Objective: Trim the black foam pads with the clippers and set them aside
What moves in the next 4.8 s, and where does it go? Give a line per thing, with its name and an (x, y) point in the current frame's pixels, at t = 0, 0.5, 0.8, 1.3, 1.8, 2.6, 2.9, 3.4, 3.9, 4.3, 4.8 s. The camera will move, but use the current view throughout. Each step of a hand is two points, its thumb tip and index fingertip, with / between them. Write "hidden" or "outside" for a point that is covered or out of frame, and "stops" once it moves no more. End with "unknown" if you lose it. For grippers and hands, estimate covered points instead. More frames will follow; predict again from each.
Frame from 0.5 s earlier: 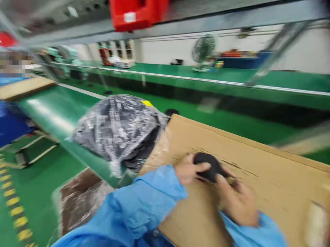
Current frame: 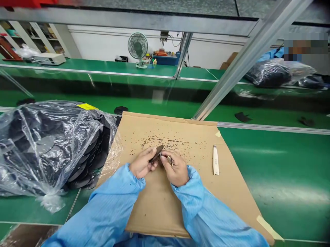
black foam pad: (156, 154) (156, 150) (158, 149) (167, 114) (155, 111) stops
clippers with cream handles: (170, 160) (171, 157) (174, 154) (174, 114) (158, 142) (185, 158) (181, 154) (178, 156) stops
left hand: (157, 148)/(158, 152) (158, 148)/(156, 144) (157, 150)/(154, 141) (151, 145)/(148, 140) (151, 143)/(150, 142) (151, 146)/(148, 148) (152, 148)/(148, 148) (151, 148)/(148, 150) (151, 146)/(147, 150) (149, 142)/(148, 151) (151, 147)/(147, 152)
right hand: (164, 157)/(160, 156) (167, 154)/(162, 149) (165, 152)/(165, 145) (169, 114)/(169, 112) (151, 141)/(150, 138) (180, 145)/(177, 147) (173, 151)/(172, 152) (170, 153)/(169, 155) (169, 153)/(168, 154) stops

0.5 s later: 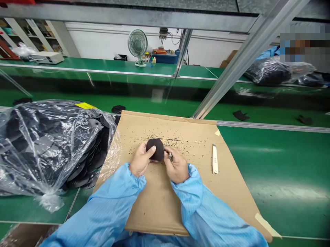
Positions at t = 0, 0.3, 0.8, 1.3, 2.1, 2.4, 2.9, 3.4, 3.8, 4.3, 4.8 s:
black foam pad: (155, 149) (157, 148) (166, 112) (154, 110) stops
clippers with cream handles: (170, 156) (172, 153) (173, 113) (156, 141) (184, 156) (180, 153) (177, 155) stops
left hand: (157, 147)/(155, 143) (156, 149)/(153, 141) (150, 144)/(147, 139) (150, 142)/(149, 141) (150, 145)/(147, 147) (151, 147)/(147, 147) (150, 147)/(146, 149) (150, 145)/(146, 149) (148, 141)/(146, 150) (150, 146)/(146, 152) (149, 143)/(147, 150)
right hand: (165, 153)/(161, 148) (164, 151)/(163, 144) (168, 113)/(168, 111) (150, 140)/(148, 137) (179, 144)/(176, 146) (172, 150)/(170, 151) (169, 152)/(168, 154) (168, 152)/(167, 153) stops

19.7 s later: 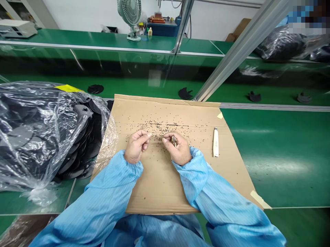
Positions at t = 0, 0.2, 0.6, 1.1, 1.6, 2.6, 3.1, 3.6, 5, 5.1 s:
clippers with cream handles: (174, 141) (174, 141) (174, 141) (174, 141) (174, 140) (166, 122) (168, 93) (177, 90) (166, 106) (161, 127)
black foam pad: (185, 94) (185, 94) (185, 94) (185, 94) (185, 94) (185, 94) (180, 94) (175, 94) (157, 105) (149, 125)
left hand: (151, 133)/(147, 138) (151, 133)/(147, 138) (151, 133)/(147, 138) (151, 133)/(147, 138) (151, 133)/(147, 138) (147, 130)/(146, 134) (145, 128)/(145, 135) (147, 128)/(146, 135) (142, 125)/(147, 126) (144, 126)/(148, 127)
right hand: (164, 139)/(164, 139) (163, 139)/(164, 139) (163, 140)/(164, 139) (163, 139)/(164, 139) (163, 139)/(164, 139) (152, 125)/(156, 127) (167, 96)/(169, 95) (175, 94)/(180, 93) (160, 107)/(160, 108) (156, 124)/(155, 125)

